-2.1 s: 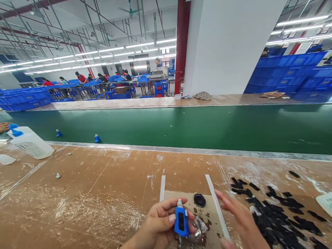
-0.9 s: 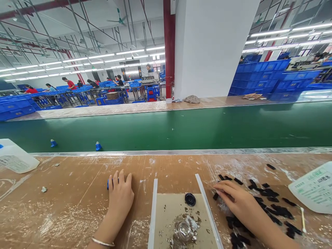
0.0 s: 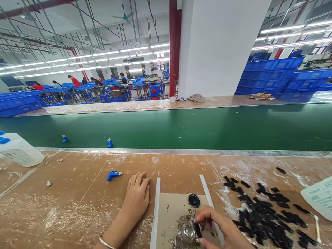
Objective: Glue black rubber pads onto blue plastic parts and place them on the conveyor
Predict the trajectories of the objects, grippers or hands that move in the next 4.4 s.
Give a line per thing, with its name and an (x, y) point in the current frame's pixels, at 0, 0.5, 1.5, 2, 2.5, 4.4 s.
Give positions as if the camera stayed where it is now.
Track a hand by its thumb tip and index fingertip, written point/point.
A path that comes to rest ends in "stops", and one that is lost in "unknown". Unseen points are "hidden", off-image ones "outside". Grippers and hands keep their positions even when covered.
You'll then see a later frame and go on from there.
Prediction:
blue plastic part: (109, 143) (109, 143) (109, 143) (109, 143) (141, 148) (202, 212)
left hand: (146, 185)/(150, 180) (147, 186)/(151, 180) (137, 156)/(134, 152) (132, 151)/(129, 146) (142, 150)/(143, 150) (190, 231)/(189, 197)
right hand: (206, 235)/(198, 223) (200, 238)/(191, 228) (200, 232)/(198, 217) unknown

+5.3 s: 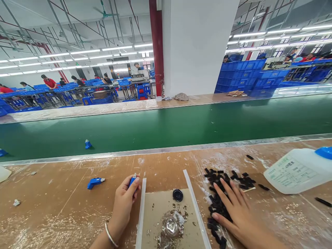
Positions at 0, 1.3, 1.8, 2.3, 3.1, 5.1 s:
blue plastic part: (133, 181) hidden hidden hidden hidden (105, 173)
blue plastic part: (88, 145) (88, 145) (101, 140) (107, 145) (104, 159) (148, 208)
left hand: (139, 178)/(139, 180) (116, 164)/(116, 159) (112, 148)/(109, 143) (113, 149)/(112, 147) (113, 158)/(111, 158) (160, 206)/(162, 195)
right hand: (213, 210)/(213, 184) (209, 211)/(195, 211) unknown

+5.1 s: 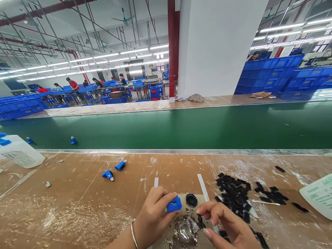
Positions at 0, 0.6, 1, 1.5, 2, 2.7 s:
blue plastic part: (174, 205) (191, 217) (191, 218) (188, 212) (186, 212) (177, 195)
black rubber pad: hidden (197, 221) (195, 220) (190, 213) (188, 216) (176, 191)
left hand: (173, 206)/(177, 195) (187, 220)/(190, 217) (189, 222)/(192, 217) (189, 217)/(189, 212) (189, 220)/(190, 211) (179, 199)/(177, 189)

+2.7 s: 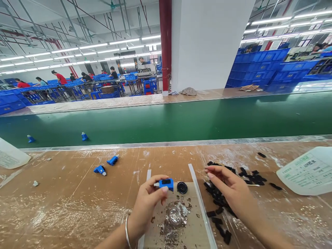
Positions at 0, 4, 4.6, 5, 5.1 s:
blue plastic part: (84, 137) (84, 137) (84, 137) (118, 137) (119, 137)
black rubber pad: hidden (183, 216) (180, 216) (185, 203) (187, 200)
left hand: (168, 188)/(167, 180) (120, 160)/(120, 158) (130, 144)/(127, 139) (132, 139)/(131, 136) (133, 138)/(131, 136)
right hand: (210, 174)/(206, 171) (194, 221)/(182, 211) (191, 220)/(177, 209) unknown

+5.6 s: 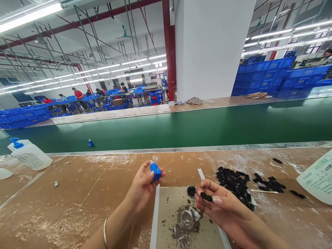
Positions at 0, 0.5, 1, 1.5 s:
blue plastic part: (155, 170) (157, 191) (157, 193) (164, 203)
black rubber pad: (206, 197) (192, 217) (189, 217) (195, 206)
left hand: (155, 171)/(151, 164) (167, 193)/(166, 182) (169, 196)/(168, 184) (176, 213)/(175, 195)
right hand: (212, 197)/(202, 186) (200, 222)/(191, 213) (194, 220)/(189, 210) (199, 207)/(195, 197)

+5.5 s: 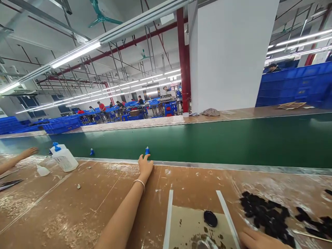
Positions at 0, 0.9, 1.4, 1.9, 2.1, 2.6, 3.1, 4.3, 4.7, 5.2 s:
blue plastic part: (147, 151) (151, 153) (164, 186) (174, 196) (181, 205) (198, 239) (197, 241) (186, 220) (180, 217) (174, 209)
black rubber pad: hidden (251, 246) (211, 245) (209, 248) (206, 245) (206, 237) (202, 240) (191, 223) (182, 218) hidden
left hand: (152, 160)/(149, 156) (154, 152)/(154, 151) (162, 188)/(162, 185) (175, 200)/(171, 186) (181, 210)/(178, 190) outside/(196, 218) outside/(197, 222) (188, 226)/(189, 202) (180, 212)/(190, 203) (180, 208)/(184, 205)

